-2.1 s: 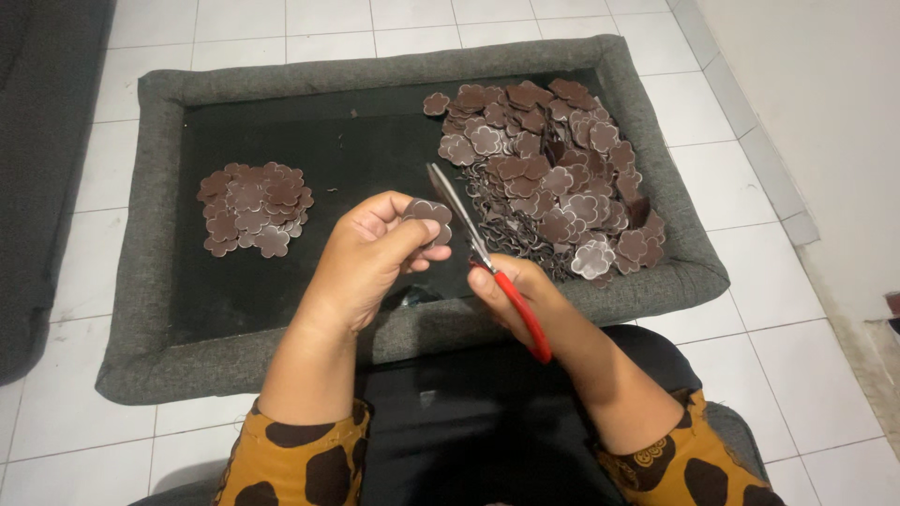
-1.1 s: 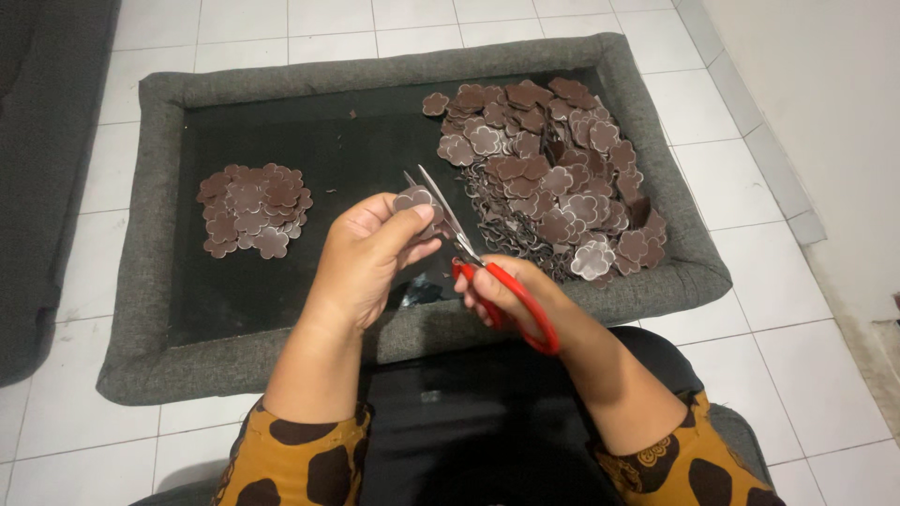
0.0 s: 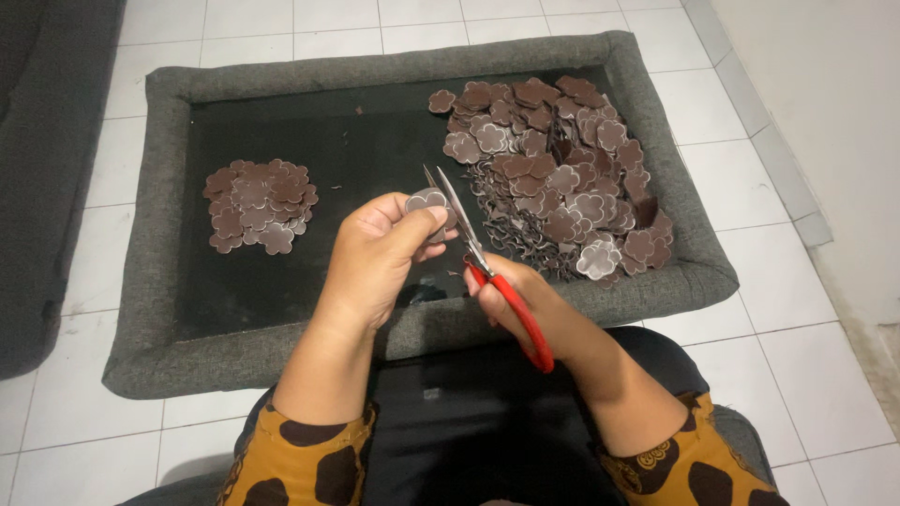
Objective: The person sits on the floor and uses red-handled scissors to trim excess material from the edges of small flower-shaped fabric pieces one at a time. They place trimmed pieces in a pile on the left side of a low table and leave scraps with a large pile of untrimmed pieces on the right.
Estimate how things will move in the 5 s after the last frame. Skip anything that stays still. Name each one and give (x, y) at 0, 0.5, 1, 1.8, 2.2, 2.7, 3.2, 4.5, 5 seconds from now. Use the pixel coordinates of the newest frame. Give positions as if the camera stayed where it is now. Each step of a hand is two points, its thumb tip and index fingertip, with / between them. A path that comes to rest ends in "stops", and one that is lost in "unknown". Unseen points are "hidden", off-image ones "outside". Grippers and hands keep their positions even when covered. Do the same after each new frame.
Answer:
left hand: (436, 211)/(440, 217) (436, 210)/(438, 217) (439, 214)/(451, 211) (441, 214)/(450, 211) (438, 217)/(448, 216) (442, 226)/(445, 227) (440, 225)/(439, 229) (432, 232)/(434, 239) (437, 237)/(437, 241)
right hand: (478, 294)/(474, 296) (475, 286)/(478, 298) (478, 296)/(472, 297) (473, 290)/(482, 297) (474, 293)/(485, 302) (476, 303)/(487, 305) (479, 298)/(484, 305) (479, 307)/(487, 313) (473, 311)/(489, 314)

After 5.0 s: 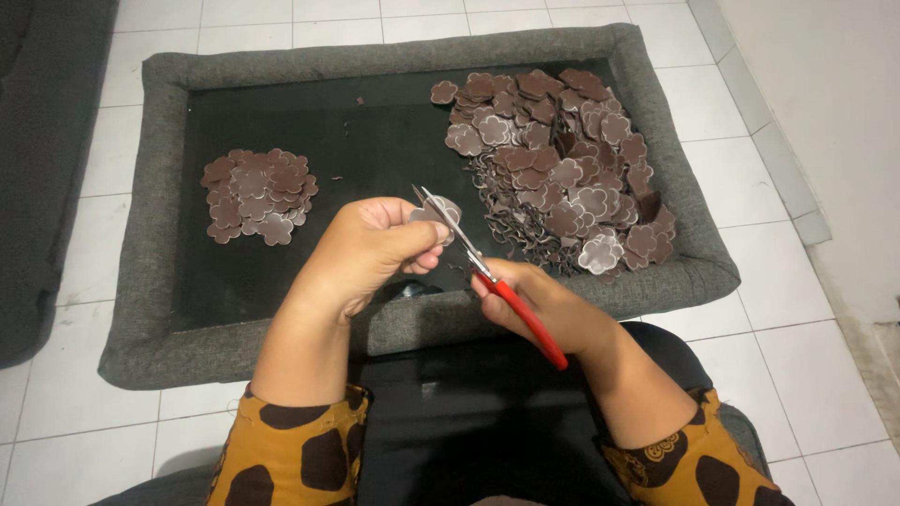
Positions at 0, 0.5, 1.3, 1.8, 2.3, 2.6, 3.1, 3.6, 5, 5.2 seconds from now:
red-handled scissors: (488, 275) (488, 275) (495, 276) (499, 271) (502, 265) stops
brown flower-shaped fabric piece: (436, 218) (444, 221) (451, 222) (456, 223) (465, 224) stops
left hand: (438, 229)/(438, 233) (444, 227)/(445, 236) (456, 230)/(453, 226) (463, 226)/(463, 227) (472, 227)/(468, 232) (470, 225)/(466, 230) (460, 215)/(460, 211) stops
right hand: (474, 305)/(490, 308) (478, 308)/(488, 305) (487, 306)/(475, 300) (498, 302)/(483, 300) (486, 288)/(487, 282) (485, 285)/(491, 287) (487, 292)/(488, 289) (506, 296)/(481, 294) (494, 290)/(491, 292) (489, 284)/(492, 291)

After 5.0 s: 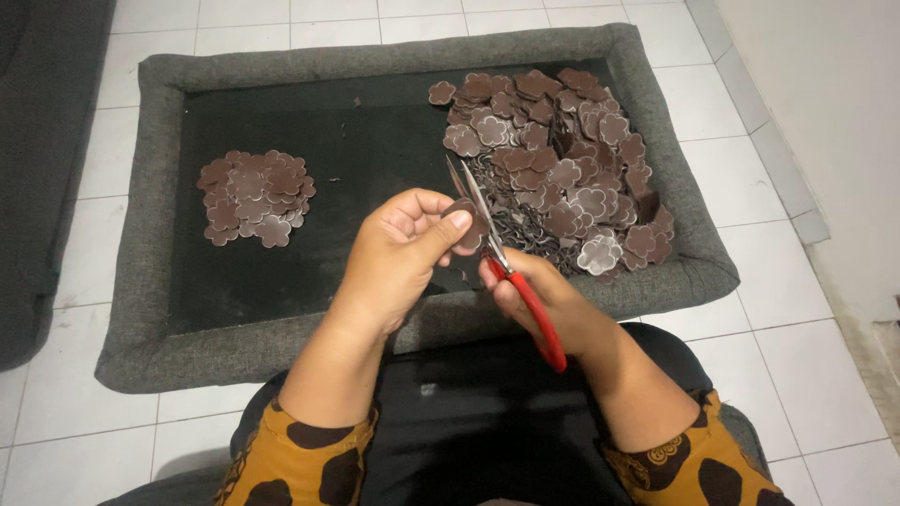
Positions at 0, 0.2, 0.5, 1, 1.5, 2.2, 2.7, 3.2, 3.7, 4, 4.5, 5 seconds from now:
brown flower-shaped fabric piece: (465, 225) (463, 223) (460, 221) (462, 222) (456, 221) (452, 225) (445, 222) (444, 218) (445, 216) (444, 214) (436, 211) (435, 207)
left hand: (461, 217)/(463, 215) (461, 214)/(462, 213) (458, 212)/(460, 210) (459, 214)/(460, 214) (457, 211)/(459, 209) (452, 213)/(455, 212) (454, 215)/(456, 209) (457, 214)/(452, 208) (458, 213)/(451, 206) (457, 214)/(450, 206) (449, 216)/(436, 193) (447, 211)/(430, 189)

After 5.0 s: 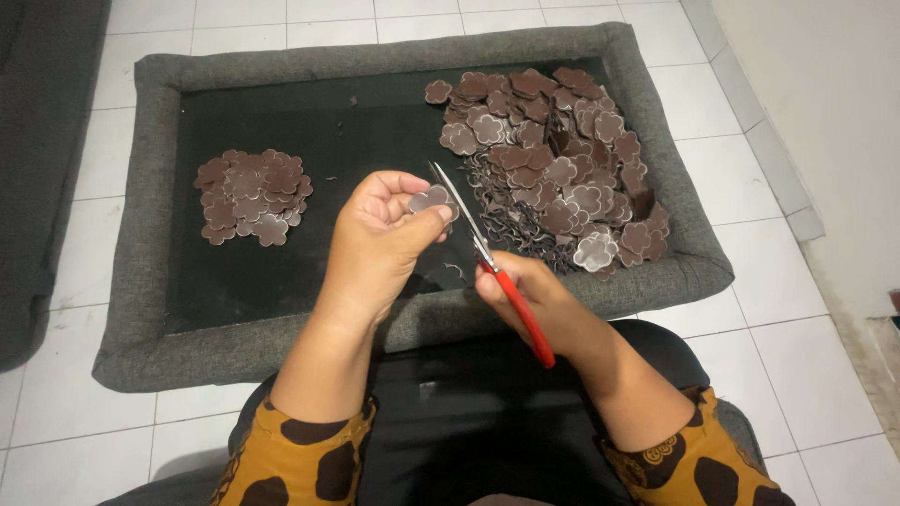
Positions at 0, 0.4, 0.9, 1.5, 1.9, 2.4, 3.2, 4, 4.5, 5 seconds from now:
red-handled scissors: (494, 267) (493, 271) (490, 307) (500, 331) (491, 339) (489, 352) (492, 372) (494, 367) (497, 371) (506, 373)
brown flower-shaped fabric piece: (432, 205) (441, 203) (444, 241) (453, 265) (440, 277) (429, 283) (433, 303) (438, 304) (442, 310) (460, 320)
left hand: (444, 209)/(427, 187) (443, 205)/(450, 201) (448, 241)/(454, 240) (458, 276)/(462, 265) (447, 291)/(452, 284) (435, 298)/(446, 290) (437, 312)/(444, 314) (440, 312)/(448, 311) (435, 315)/(436, 305) (465, 328)/(460, 317)
right hand: (476, 282)/(489, 298) (475, 285)/(484, 296) (475, 329)/(474, 330) (489, 353)/(473, 347) (482, 375)/(476, 366) (476, 383)/(483, 377) (483, 411)/(493, 400) (485, 394)/(495, 391) (493, 417)/(487, 394) (511, 417)/(483, 385)

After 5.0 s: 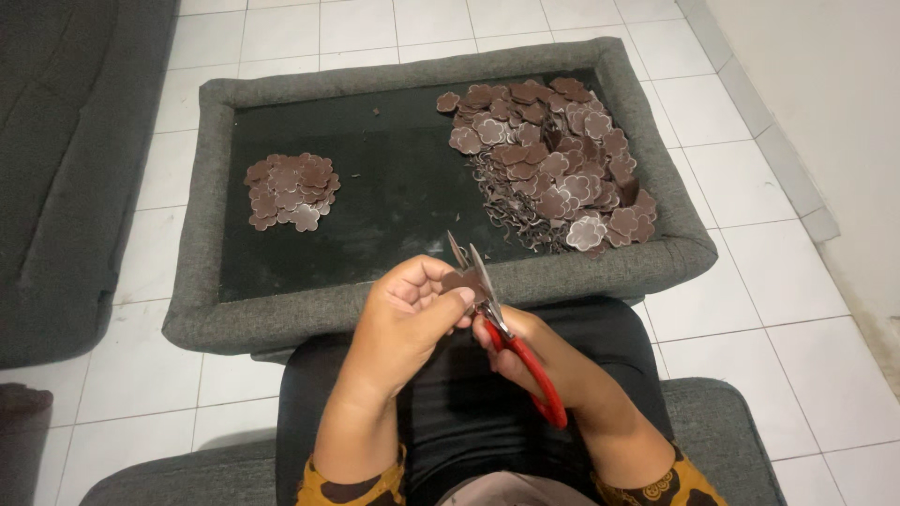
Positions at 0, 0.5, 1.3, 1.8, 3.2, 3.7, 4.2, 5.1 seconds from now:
red-handled scissors: (501, 329) (502, 330) (506, 323) (504, 323) (492, 326) (491, 325) (494, 319) (572, 265)
brown flower-shaped fabric piece: (463, 287) (465, 286) (477, 282) (467, 282) (439, 281) (434, 275) (427, 260) (422, 243)
left hand: (467, 294)/(463, 285) (463, 287)/(465, 287) (466, 284)/(466, 284) (459, 282)/(457, 280) (438, 277)/(440, 278) (434, 275)/(437, 274) (423, 264)/(430, 261) (381, 243)/(430, 236)
right hand: (502, 358)/(483, 345) (506, 363)/(465, 330) (496, 341)/(498, 342) (496, 341)/(502, 347) (476, 343)/(494, 354) (474, 338)/(493, 353) (479, 328)/(495, 351) (577, 267)/(556, 294)

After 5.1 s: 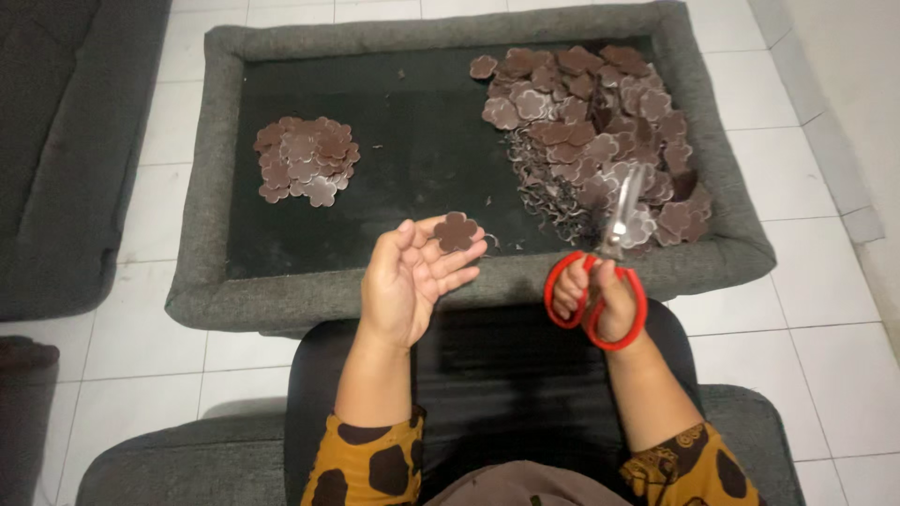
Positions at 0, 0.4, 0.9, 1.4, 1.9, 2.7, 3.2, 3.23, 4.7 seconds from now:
red-handled scissors: (607, 259) (616, 257) (609, 258) (603, 257) (600, 262) (595, 251) (595, 209) (596, 207) (519, 325)
brown flower-shaped fabric piece: (454, 232) (392, 217) (322, 196) stops
brown flower-shaped fabric piece: (501, 112) (501, 112) (501, 112) (501, 112) (508, 131) (518, 159) (508, 229) (505, 224) (480, 251)
left hand: (404, 225)/(457, 219) (388, 210)/(396, 209) (443, 259)/(364, 168) (568, 246)/(509, 142) (528, 120)/(513, 85) (502, 154)/(492, 130) (484, 227)/(466, 181) (485, 230)/(469, 185) (474, 262)/(459, 252)
right hand: (615, 262)/(586, 288) (620, 260)/(594, 286) (606, 263)/(586, 287) (600, 264)/(577, 288) (594, 272)/(574, 295) (588, 256)/(570, 280) (519, 232)/(542, 227) (516, 229)/(543, 225) (477, 369)/(488, 341)

